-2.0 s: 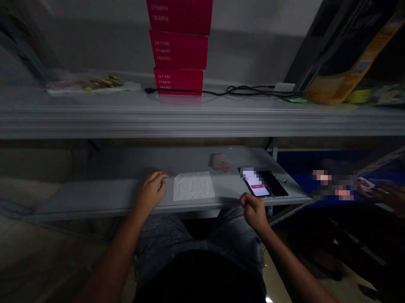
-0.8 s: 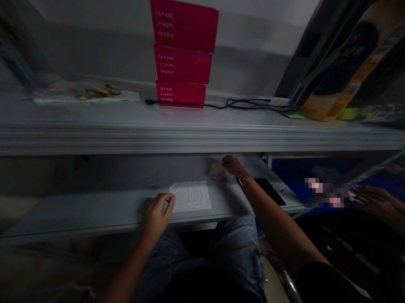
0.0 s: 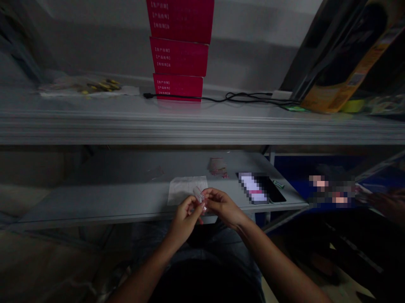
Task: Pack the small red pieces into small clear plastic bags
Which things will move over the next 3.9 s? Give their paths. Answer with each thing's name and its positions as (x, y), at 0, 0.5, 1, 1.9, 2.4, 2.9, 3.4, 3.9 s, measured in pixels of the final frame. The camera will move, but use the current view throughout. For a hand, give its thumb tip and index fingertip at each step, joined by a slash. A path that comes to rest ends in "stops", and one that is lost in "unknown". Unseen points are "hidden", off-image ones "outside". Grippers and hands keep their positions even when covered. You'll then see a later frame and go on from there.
small clear plastic bag: (201, 202) (192, 201) (188, 206) (192, 227) (194, 229) (196, 224) (197, 219) (199, 229)
small clear plastic bag: (199, 196) (206, 170) (216, 167) hidden hidden hidden hidden hidden
left hand: (205, 203)/(203, 206) (195, 194)/(193, 189) (187, 203)/(190, 206) (197, 224)/(192, 231) (194, 222)/(192, 230) (188, 217)/(186, 227) (199, 226)/(198, 206) (199, 227)/(204, 217)
right hand: (204, 202)/(203, 197) (214, 167)/(212, 168) (218, 172)/(217, 172) (190, 231)/(197, 229) (193, 229)/(193, 235) (202, 218)/(202, 223) (201, 217)/(203, 224) (198, 237)/(191, 230)

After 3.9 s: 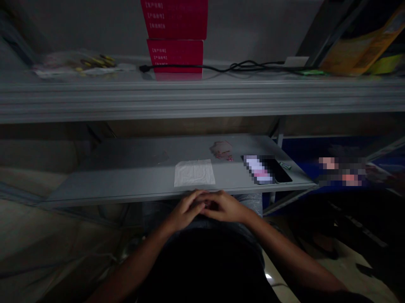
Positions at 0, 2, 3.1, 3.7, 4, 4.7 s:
small clear plastic bag: (204, 205) hidden hidden (167, 160) stops
small clear plastic bag: hidden hidden (226, 147) (201, 211) (197, 203) (201, 204)
right hand: (203, 212)/(196, 207) (186, 181)/(188, 161) (230, 143)/(229, 146) (200, 212)/(199, 216) (197, 201)/(196, 207) (200, 204)/(200, 211)

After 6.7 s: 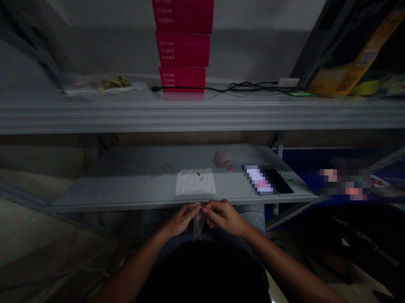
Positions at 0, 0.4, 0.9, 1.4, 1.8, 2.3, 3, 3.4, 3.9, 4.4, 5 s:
small clear plastic bag: (199, 221) (202, 211) (200, 204) (186, 190) (188, 176) (189, 177) (189, 175) (186, 166) (159, 156) hidden hidden
left hand: (200, 207)/(204, 213) (204, 214)/(207, 208) (202, 207)/(206, 199) (189, 185)/(193, 183) (190, 180)/(190, 177) (188, 181)/(192, 176) (189, 181)/(188, 179) (185, 168)/(189, 168) (163, 157)/(166, 151) (170, 175)/(172, 165) (173, 174)/(177, 165)
right hand: (204, 211)/(205, 220) (200, 222)/(192, 216) (202, 215)/(203, 216) (202, 186)/(203, 176) (187, 195)/(190, 171) (187, 192)/(191, 171) (188, 191)/(191, 173) (188, 191)/(191, 173) (188, 191)/(190, 173) (210, 159)/(211, 151) (229, 152)/(226, 150)

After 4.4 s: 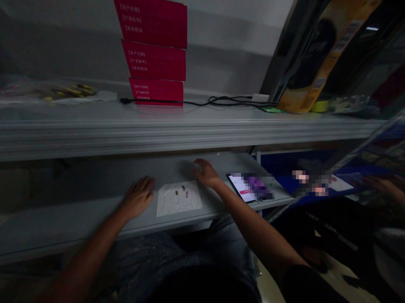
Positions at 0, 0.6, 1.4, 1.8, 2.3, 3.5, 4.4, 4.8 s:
small clear plastic bag: hidden (209, 169) (187, 245) (187, 245) (188, 249) (187, 244) (187, 236) (183, 236)
left hand: (151, 193)/(153, 181) (154, 192)/(158, 181) (184, 240)/(185, 247) (187, 238)/(186, 249) (189, 236)/(187, 249) (187, 234)/(188, 248) (187, 240)/(189, 225) (188, 240)/(190, 227)
right hand: (194, 171)/(195, 162) (213, 163)/(210, 160) (186, 243)/(185, 245) (190, 238)/(189, 247) (188, 248)/(187, 250) (188, 240)/(189, 246) (194, 234)/(193, 233) (190, 240)/(186, 243)

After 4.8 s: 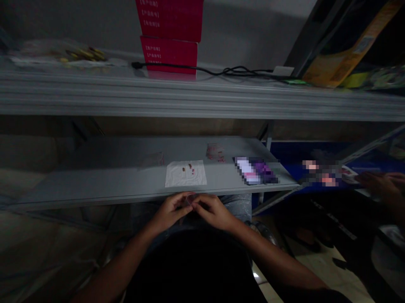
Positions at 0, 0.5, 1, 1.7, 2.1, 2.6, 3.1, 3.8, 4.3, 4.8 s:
small clear plastic bag: (188, 201) (167, 168) (181, 168) (181, 157) (161, 148) (158, 161) (156, 158) stops
small clear plastic bag: hidden hidden hidden hidden hidden hidden hidden (216, 150) (207, 159) (193, 204)
left hand: (192, 207)/(195, 197) (174, 171)/(174, 165) (180, 174)/(181, 170) (180, 159)/(180, 162) (166, 146)/(168, 152) (158, 166)/(160, 157) (162, 164)/(153, 149) (189, 202)/(194, 198) (187, 199)/(187, 201) (194, 201)/(193, 209)
right hand: (194, 206)/(190, 209) (190, 176)/(190, 161) (179, 182)/(181, 163) (178, 182)/(181, 162) (178, 182)/(181, 162) (193, 162)/(192, 150) unknown

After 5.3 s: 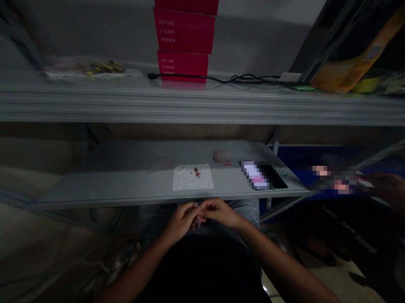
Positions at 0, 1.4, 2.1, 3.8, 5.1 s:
small clear plastic bag: (198, 216) (202, 209) (181, 177) (184, 165) (163, 155)
left hand: (201, 209)/(201, 218) (202, 220)/(200, 196) (187, 182)/(187, 171) (181, 171)/(183, 169) (159, 153)/(164, 148)
right hand: (200, 215)/(199, 217) (206, 208)/(207, 213) (201, 175)/(200, 173) (186, 181)/(188, 167) (186, 181)/(188, 167)

